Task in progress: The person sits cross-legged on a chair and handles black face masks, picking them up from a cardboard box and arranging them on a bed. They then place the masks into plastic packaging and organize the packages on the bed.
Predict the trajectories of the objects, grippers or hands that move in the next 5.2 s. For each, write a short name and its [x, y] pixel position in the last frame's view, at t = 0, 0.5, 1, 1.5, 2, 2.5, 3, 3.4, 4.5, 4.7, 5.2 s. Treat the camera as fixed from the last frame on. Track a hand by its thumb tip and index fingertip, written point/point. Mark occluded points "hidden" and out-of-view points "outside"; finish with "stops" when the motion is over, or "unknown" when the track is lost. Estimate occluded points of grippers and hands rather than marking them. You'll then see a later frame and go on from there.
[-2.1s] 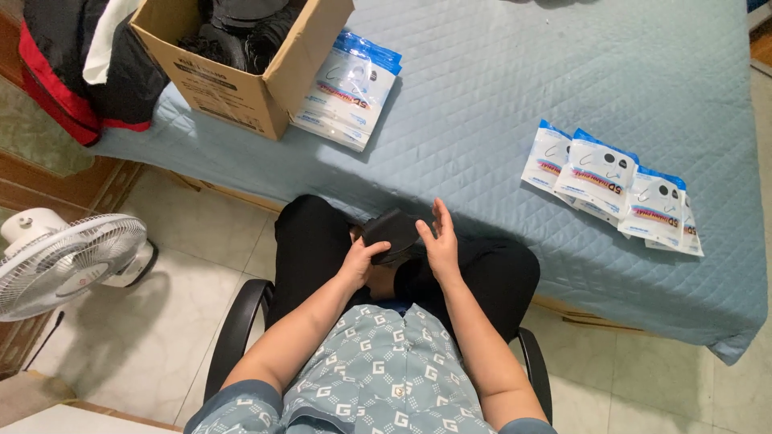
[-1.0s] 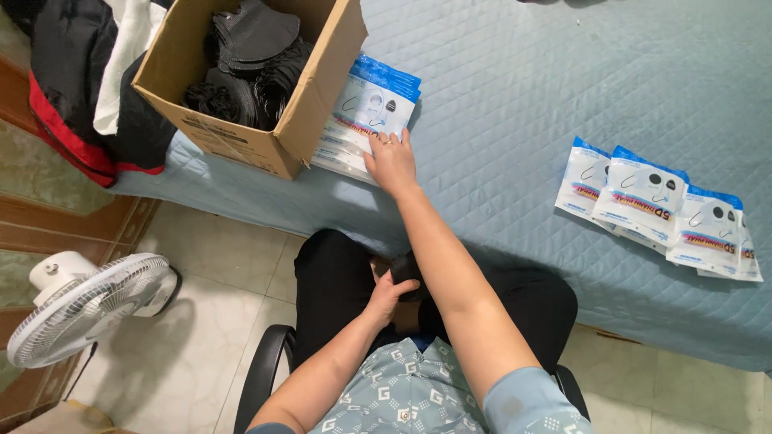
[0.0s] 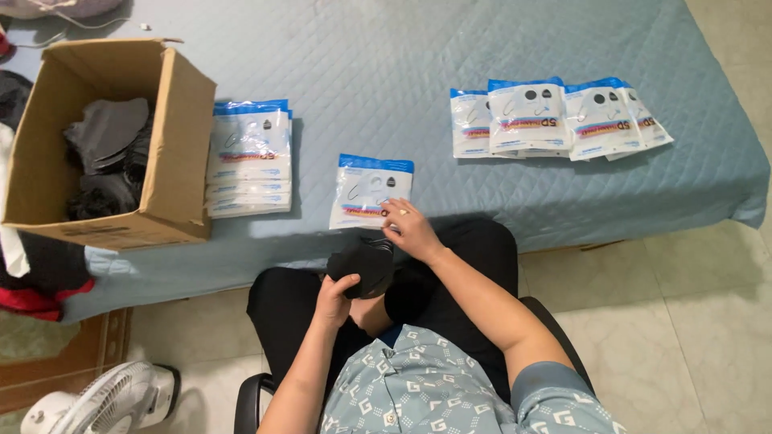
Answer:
small stack of black masks: [361, 268] [364, 241] [362, 231] [371, 234] [357, 231] [366, 226] hidden hidden hidden hidden hidden
white and blue plastic mask pouch: [372, 193] [395, 189] [412, 179] [410, 189] [401, 185] [400, 186] [396, 193] [400, 190] [557, 99] [557, 108] [554, 105]
left hand: [363, 274]/[354, 259] [362, 246]/[351, 228] [361, 236]/[341, 220] [372, 236]/[365, 220] [362, 230]/[352, 218] [369, 217]/[367, 211] [372, 225]/[375, 227] [359, 204]/[351, 205] [354, 263]/[355, 258] [354, 264]/[355, 260] [370, 263]/[370, 259]
right hand: [382, 227]/[386, 225] [391, 223]/[392, 219] [391, 218]/[398, 220] [386, 220]/[392, 222] [375, 228]/[380, 229] [374, 225]/[379, 228] [373, 233]/[377, 233] [380, 227]/[383, 224] [552, 124]/[555, 123] [565, 136]/[557, 140] [397, 175]/[392, 161]

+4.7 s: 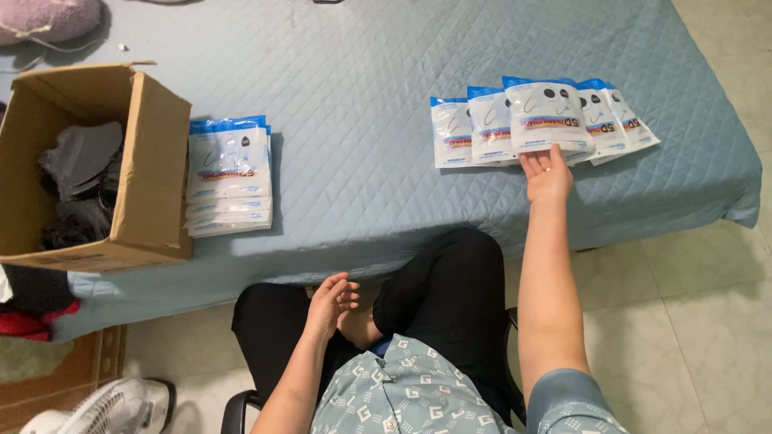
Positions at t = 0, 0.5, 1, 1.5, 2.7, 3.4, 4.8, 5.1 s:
thick bunch of black masks: hidden [86, 152] [86, 152] [86, 152] [112, 148] [42, 137] [374, 177] [377, 176]
left hand: [345, 280]/[347, 275] [362, 277]/[362, 273] [296, 251]/[296, 239] [91, 186]/[86, 175] [168, 172]/[156, 162] [35, 164]/[31, 155] [129, 170]/[119, 164] [173, 193]/[162, 182]
right hand: [558, 142]/[550, 146] [385, 188]/[380, 174] [341, 202]/[343, 178] [342, 204]/[344, 180] [344, 205]/[346, 180] [343, 203]/[343, 178] [385, 173]/[392, 167] [389, 173]/[395, 168]

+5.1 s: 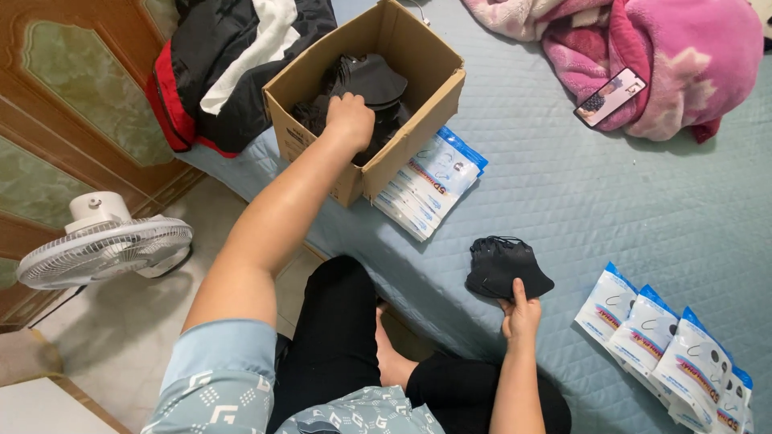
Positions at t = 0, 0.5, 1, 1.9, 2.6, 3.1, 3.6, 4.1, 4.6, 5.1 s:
thick bunch of black masks: [507, 270] [506, 270] [513, 285] [506, 296] [502, 306] [538, 319] [529, 320] [514, 307] [521, 315] [527, 319]
left hand: [359, 138]/[360, 124] [371, 151]/[382, 154] [420, 147]/[436, 141] [503, 308]/[512, 283] [499, 310]/[518, 270] [519, 323]/[545, 319] [485, 308]/[515, 297] [501, 306]/[498, 284] [506, 358]/[531, 349] [503, 312]/[502, 283]
right hand: [517, 277]/[521, 276] [515, 280]/[520, 278] [525, 297]/[529, 284] [493, 302]/[504, 294] [500, 312]/[511, 301] [573, 329]/[515, 307] [549, 332]/[533, 316] [527, 320]/[522, 327] [547, 328]/[520, 311] [549, 321]/[524, 310]

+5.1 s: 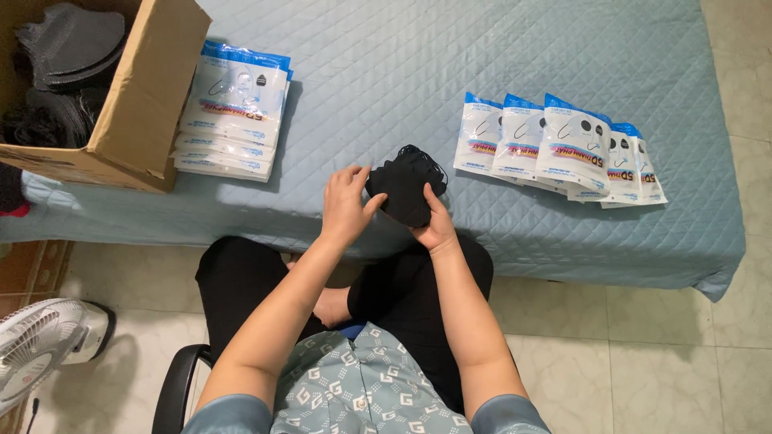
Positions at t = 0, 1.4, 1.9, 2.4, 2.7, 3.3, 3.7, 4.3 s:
thick bunch of black masks: [405, 188] [411, 188] [402, 189] [414, 185] [412, 183] [425, 180] stops
black face mask: hidden hidden hidden hidden [402, 183] [347, 172] [349, 172] [351, 177]
left hand: [383, 195]/[368, 169] [334, 175]/[332, 162] [373, 172]/[370, 147] [388, 185]/[385, 178] [378, 171]/[378, 169] [333, 168]/[334, 160] stops
right hand: [424, 178]/[401, 182] [427, 180]/[412, 179] [413, 186]/[405, 185] [429, 179]/[412, 177] [428, 176]/[411, 176] [448, 171]/[428, 174] [450, 174]/[429, 174] [447, 177]/[428, 178]

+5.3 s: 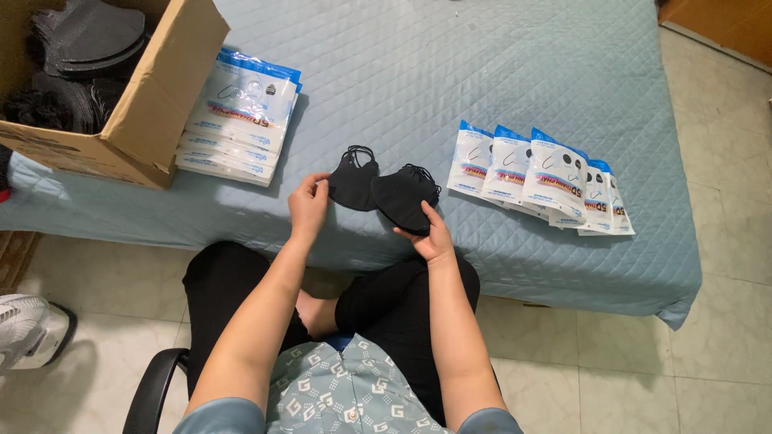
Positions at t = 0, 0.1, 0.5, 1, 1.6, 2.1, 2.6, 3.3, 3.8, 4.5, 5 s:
thick bunch of black masks: [404, 199] [403, 199] [404, 200] [417, 197] [423, 193] [422, 194] [422, 195] [420, 195] [402, 201] [400, 200] [423, 192]
black face mask: hidden hidden hidden [392, 179] [354, 180] [355, 181] [355, 181] [356, 182] [355, 181] [351, 170] hidden
black face mask: hidden hidden hidden hidden hidden hidden hidden hidden hidden [395, 196] [352, 176]
left hand: [322, 184]/[329, 177] [341, 182]/[344, 171] [375, 194]/[371, 179] [363, 174]/[363, 166] [331, 180]/[332, 172] [330, 182]/[333, 174] [330, 183]/[332, 175] [331, 182]/[333, 173] [332, 181]/[334, 172] [368, 192]/[368, 187] [328, 179]/[329, 174]
right hand: [422, 200]/[411, 200] [420, 201]/[410, 202] [417, 201]/[409, 200] [424, 198]/[417, 198] [435, 194]/[429, 197] [435, 197]/[429, 199] [435, 197]/[430, 199] [434, 199]/[428, 200] [417, 205]/[411, 205] [412, 204]/[409, 201] [433, 198]/[431, 196]

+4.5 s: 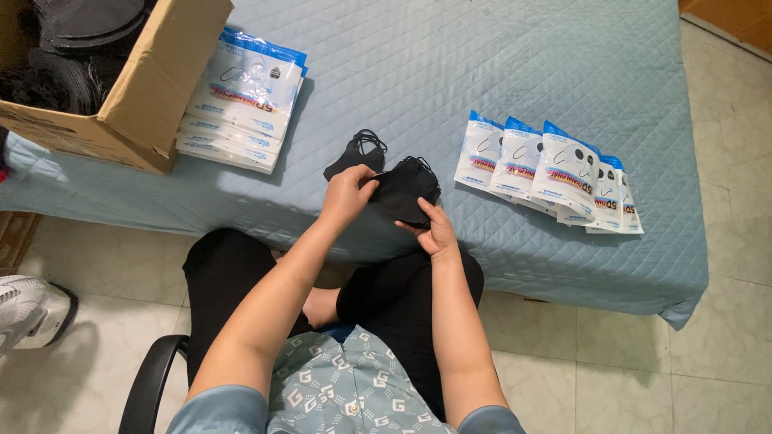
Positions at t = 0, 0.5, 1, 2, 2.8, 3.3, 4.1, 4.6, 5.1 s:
thick bunch of black masks: [407, 192] [430, 184] [428, 186] [417, 190] [408, 191] [407, 189] [426, 185] [423, 186] [417, 188]
black face mask: [402, 188] [358, 165] [361, 169] [363, 169] [354, 158] [354, 158] hidden hidden hidden
black face mask: hidden hidden hidden hidden hidden [402, 187] [360, 166] stops
left hand: [374, 183]/[374, 177] [334, 167]/[334, 162] [334, 171]/[335, 162] [334, 169]/[333, 155] [378, 188]/[377, 163] [372, 181]/[374, 175] [333, 168]/[334, 160] [332, 171]/[335, 162] [331, 169]/[328, 157]
right hand: [419, 197]/[416, 193] [440, 191]/[438, 188] [438, 191]/[436, 189] [430, 198]/[427, 194] [417, 200]/[417, 196] [420, 199]/[419, 193] [433, 193]/[434, 190] stops

